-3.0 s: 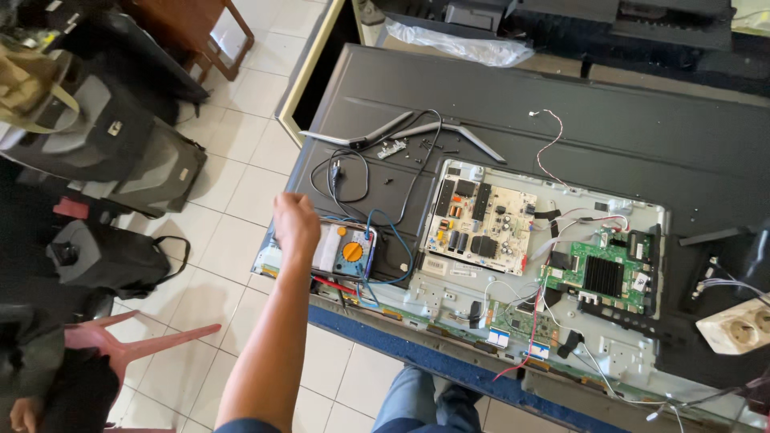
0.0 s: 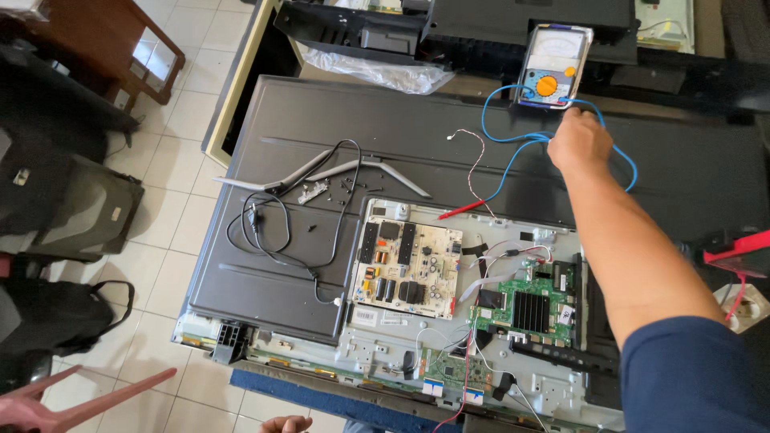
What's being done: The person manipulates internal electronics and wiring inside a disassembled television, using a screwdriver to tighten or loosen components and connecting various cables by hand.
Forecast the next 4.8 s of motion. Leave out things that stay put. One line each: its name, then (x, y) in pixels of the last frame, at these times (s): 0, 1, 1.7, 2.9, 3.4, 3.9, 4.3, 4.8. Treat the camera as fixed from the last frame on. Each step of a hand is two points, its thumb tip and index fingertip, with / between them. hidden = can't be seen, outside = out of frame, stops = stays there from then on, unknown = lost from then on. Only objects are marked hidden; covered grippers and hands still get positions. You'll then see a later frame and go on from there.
yellow and black screwdriver: hidden hidden (155, 363) (128, 349) hidden hidden hidden (137, 368)
analog multimeter with blue leads: (552, 69) hidden hidden hidden (544, 91) stops

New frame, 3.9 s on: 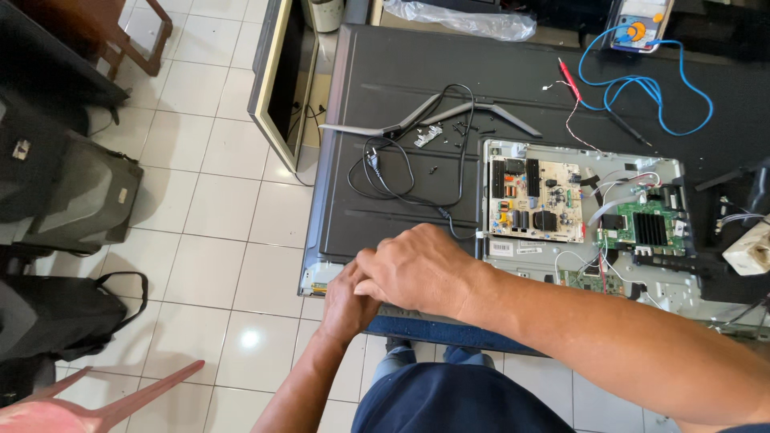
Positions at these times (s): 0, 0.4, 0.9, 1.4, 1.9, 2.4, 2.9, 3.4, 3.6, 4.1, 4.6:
yellow and black screwdriver: hidden hidden (385, 284) (489, 318) (575, 347) (646, 370) (681, 283) (628, 215) (591, 222) (502, 240) (405, 250)
left hand: (375, 285)/(373, 291) (373, 284)/(372, 277) (359, 293)/(354, 310) (359, 294)/(356, 303) (356, 230)/(345, 227) (444, 150)/(444, 153) (466, 162)/(467, 161) (487, 249)/(480, 238) (463, 254)/(458, 245) (420, 265)/(417, 260) (390, 271)/(393, 265)
right hand: (366, 292)/(375, 273) (356, 287)/(368, 287) (380, 289)/(377, 284) (369, 292)/(367, 283) (381, 319)/(366, 308) (697, 385)/(662, 349) (728, 303)/(711, 272) (684, 200)/(695, 182) (641, 205)/(658, 185) (512, 264)/(526, 212) (394, 261)/(392, 238)

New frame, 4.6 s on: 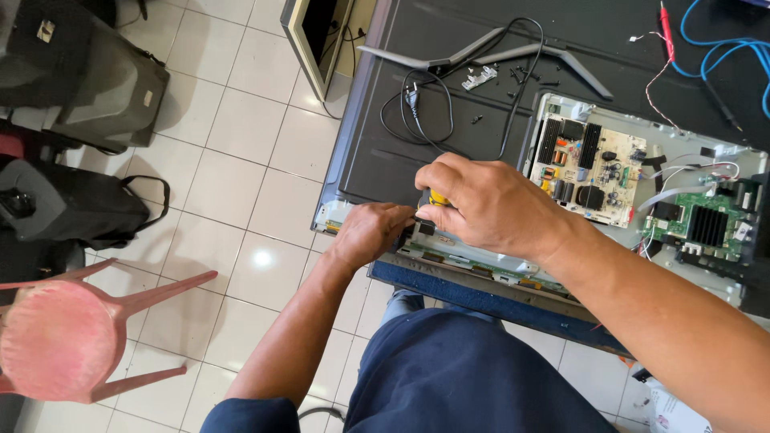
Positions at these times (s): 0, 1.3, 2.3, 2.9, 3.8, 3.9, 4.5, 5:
yellow and black screwdriver: (437, 200) (420, 207) (397, 232) (418, 222) (422, 220) (427, 215) stops
small clear plastic piece: (479, 78) (479, 78) (479, 78) (486, 106) (479, 114) stops
left hand: (411, 220)/(415, 214) (414, 230)/(413, 232) (462, 109)/(461, 98) (479, 102)/(480, 92) (488, 81)/(492, 87) (484, 80)/(490, 86) (464, 73)/(462, 73) (362, 187)/(361, 183)
right hand: (422, 210)/(424, 184) (405, 229)/(411, 222) (404, 236)/(401, 231) (394, 239)/(413, 248) (406, 238)/(411, 240) (405, 233)/(401, 218) (416, 233)/(411, 230) (412, 250)/(416, 255)

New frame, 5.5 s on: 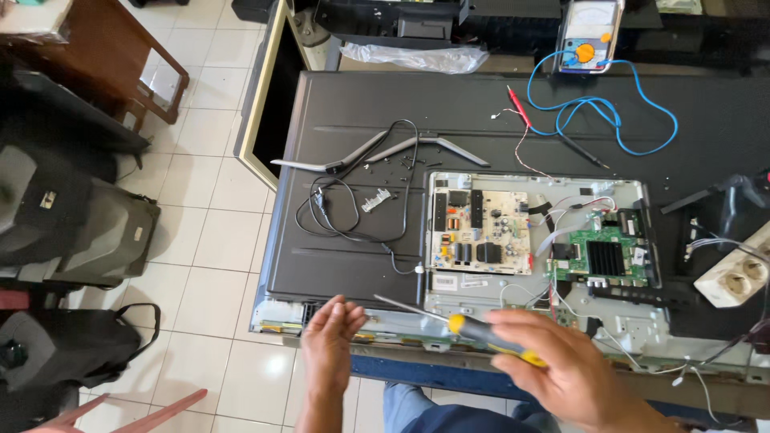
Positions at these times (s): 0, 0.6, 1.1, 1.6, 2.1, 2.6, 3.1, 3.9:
yellow and black screwdriver: (469, 327) (746, 431) outside outside outside outside outside outside
left hand: (342, 308)/(345, 299) (625, 348)/(628, 353) (694, 362)/(701, 368) (706, 373)/(717, 377) outside/(681, 400) outside/(659, 398) outside/(686, 412) outside
right hand: (497, 368)/(496, 331) outside outside outside outside outside outside outside

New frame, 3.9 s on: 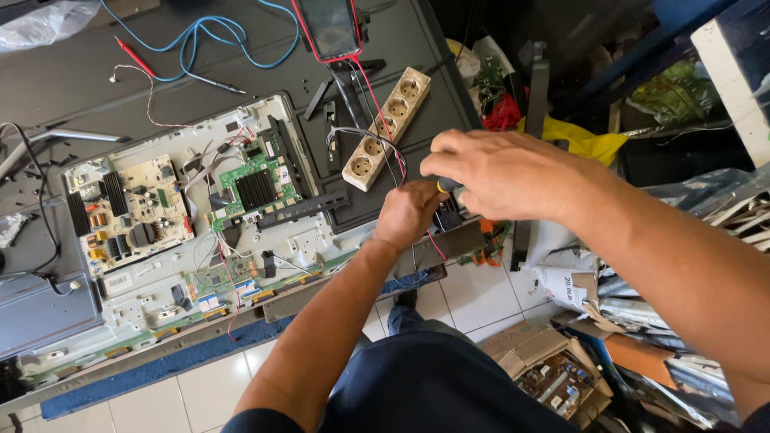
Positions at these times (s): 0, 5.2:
left hand: (445, 195)/(436, 201) (58, 188)/(46, 189)

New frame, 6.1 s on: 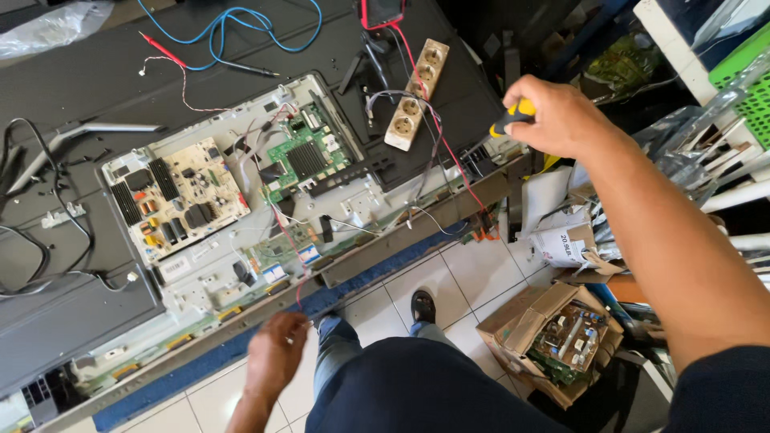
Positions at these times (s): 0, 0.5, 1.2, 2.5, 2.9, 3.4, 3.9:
yellow and black screwdriver: (499, 127) (511, 122) (603, 187) (415, 220) (440, 154) (438, 46) (340, 52)
multi-wire cable with small circuit board: (427, 108) (427, 108) (427, 108) (427, 108) (426, 109) (386, 31) (264, 109)
left hand: (303, 331)/(305, 325) (412, 387)/(407, 378) (400, 406)/(398, 401) (316, 323)/(318, 318) (298, 322)/(301, 318) (246, 188)/(231, 161) (229, 170)/(233, 184)
right hand: (506, 133)/(506, 112) (510, 131)/(508, 114) (612, 218)/(606, 198) (399, 224)/(411, 223) (423, 163)/(448, 162) (399, 71)/(407, 61) (343, 92)/(340, 75)

